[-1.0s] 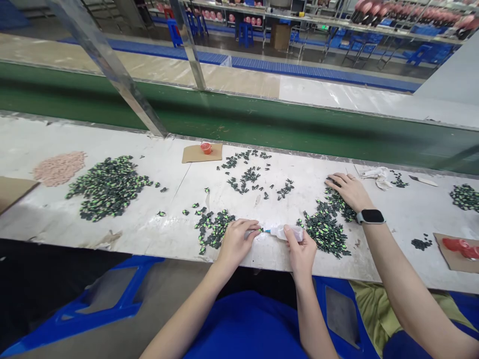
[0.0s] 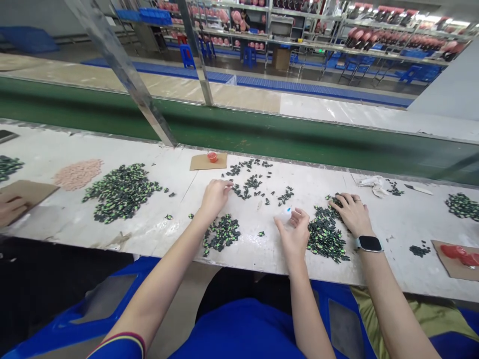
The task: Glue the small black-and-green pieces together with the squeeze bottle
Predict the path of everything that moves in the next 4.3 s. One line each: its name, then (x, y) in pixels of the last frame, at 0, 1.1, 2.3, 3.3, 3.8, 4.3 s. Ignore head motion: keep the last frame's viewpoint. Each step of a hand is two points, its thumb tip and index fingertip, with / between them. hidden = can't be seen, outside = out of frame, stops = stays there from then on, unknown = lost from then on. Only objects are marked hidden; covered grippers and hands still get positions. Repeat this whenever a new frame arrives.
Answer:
small black-and-green piece: (261, 234) (262, 233) (266, 243) hidden hidden hidden
left hand: (230, 190)/(236, 189) (260, 234)/(264, 231) (261, 240)/(267, 242) (254, 256)/(261, 244) (254, 266)/(262, 258) (229, 245)/(234, 235)
right hand: (325, 206)/(322, 202) (276, 235)/(274, 231) (268, 244)/(268, 241) (305, 251)/(299, 246) (308, 226)/(302, 219) (311, 221)/(319, 207)

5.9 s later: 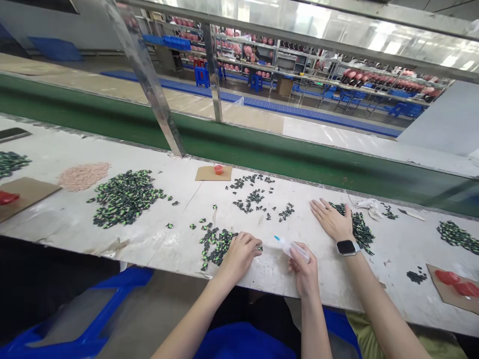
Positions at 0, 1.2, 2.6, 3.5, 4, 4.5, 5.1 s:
squeeze glue bottle with blue tip: (294, 250) (283, 249) (294, 239) (268, 225) stops
small black-and-green piece: (260, 248) (259, 250) (259, 251) (260, 251) (264, 248) (271, 248) (276, 256)
small black piece: hidden hidden hidden (288, 209) (294, 230) (276, 250) (278, 257)
left hand: (258, 250)/(262, 248) (255, 249)/(258, 245) (254, 249)/(259, 246) (253, 248)/(260, 252) (258, 247)/(264, 248) (266, 248)/(273, 248) (273, 258)/(277, 256)
right hand: (350, 199)/(318, 199) (281, 242)/(280, 253) (288, 242)/(296, 243) (289, 213)/(287, 211) (294, 228)/(291, 227) (276, 250)/(274, 250) (276, 261)/(281, 247)

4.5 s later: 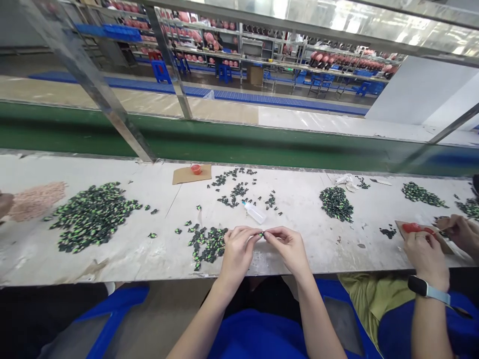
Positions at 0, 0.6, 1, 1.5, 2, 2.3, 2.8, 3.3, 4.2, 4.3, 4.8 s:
squeeze glue bottle with blue tip: (254, 212) (254, 212) (254, 212) (254, 212) (256, 216) (259, 213) (290, 229) (280, 231) (276, 231) stops
small black-and-green piece: (261, 233) (266, 239) (271, 251) hidden hidden hidden hidden hidden hidden hidden hidden
small black piece: (265, 233) (268, 239) (273, 251) hidden hidden hidden hidden hidden hidden hidden hidden
left hand: (255, 234)/(262, 233) (263, 241)/(267, 239) (267, 252)/(270, 244) (224, 230)/(226, 226) (235, 235)/(235, 240) (252, 244)/(251, 248) (246, 244)/(247, 244) (248, 238)/(249, 237) stops
right hand: (265, 233)/(263, 234) (267, 243)/(269, 230) (274, 252)/(270, 245) (305, 223)/(316, 213) (252, 221)/(262, 212) (254, 218)/(261, 212) (294, 228)/(289, 228) (280, 225)/(280, 231) (274, 226)/(275, 232) stops

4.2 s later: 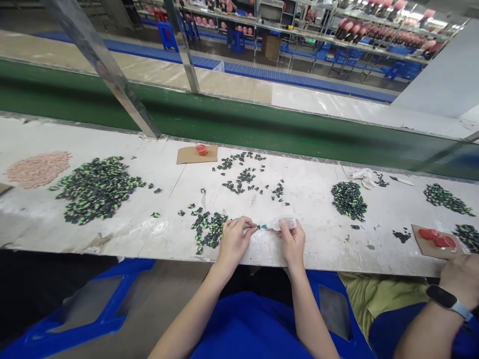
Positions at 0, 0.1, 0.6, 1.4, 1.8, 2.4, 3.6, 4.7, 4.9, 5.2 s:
squeeze glue bottle with blue tip: (283, 225) (283, 226) (283, 225) (274, 221) (279, 216) (261, 203) stops
small black-and-green piece: (258, 227) (258, 227) (258, 227) (258, 227) (258, 226) (259, 228) (263, 226) (269, 237) stops
small black piece: hidden hidden hidden hidden hidden (287, 204) (267, 225) (271, 237) stops
left hand: (253, 229)/(253, 227) (253, 229)/(253, 227) (252, 228)/(253, 227) (252, 228)/(255, 227) (255, 228)/(259, 226) (254, 228)/(259, 228) (258, 227)/(264, 225) (265, 241)/(272, 235) stops
right hand: (281, 219)/(281, 225) (281, 219)/(281, 225) (281, 219)/(282, 226) (265, 224)/(276, 210) (266, 219)/(276, 210) (284, 207)/(285, 203) (268, 225)/(265, 222) (269, 242)/(275, 229) stops

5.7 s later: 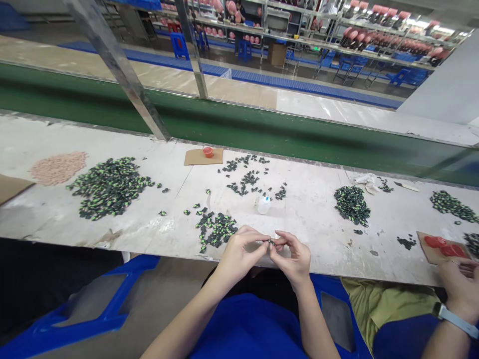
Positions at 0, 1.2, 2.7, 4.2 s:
squeeze glue bottle with blue tip: (263, 204) (277, 208) (277, 224) (269, 214)
left hand: (269, 244)/(274, 241) (254, 224)/(258, 218) (251, 226)/(254, 223) (249, 226)/(255, 227)
right hand: (270, 246)/(272, 233) (272, 217)/(279, 214) (279, 219)/(283, 233) (264, 226)/(275, 201)

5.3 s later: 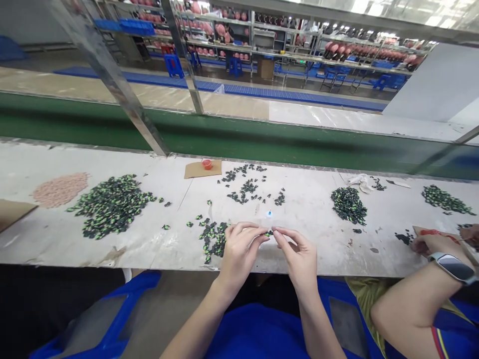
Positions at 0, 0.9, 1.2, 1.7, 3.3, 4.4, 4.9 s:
bunch of small black pieces: (246, 190) (246, 190) (246, 190) (246, 190) (256, 192) (285, 218) (288, 221)
left hand: (263, 233)/(269, 231) (265, 239)/(272, 235) (264, 238)/(271, 233) (264, 240)/(271, 236) (189, 264)/(196, 266) (208, 238)/(214, 237) (228, 222)/(233, 225)
right hand: (274, 233)/(272, 231) (272, 239)/(270, 240) (271, 239)/(268, 238) (273, 242)/(273, 232) (254, 199)/(247, 192) (272, 220)/(265, 204) (292, 213)/(291, 203)

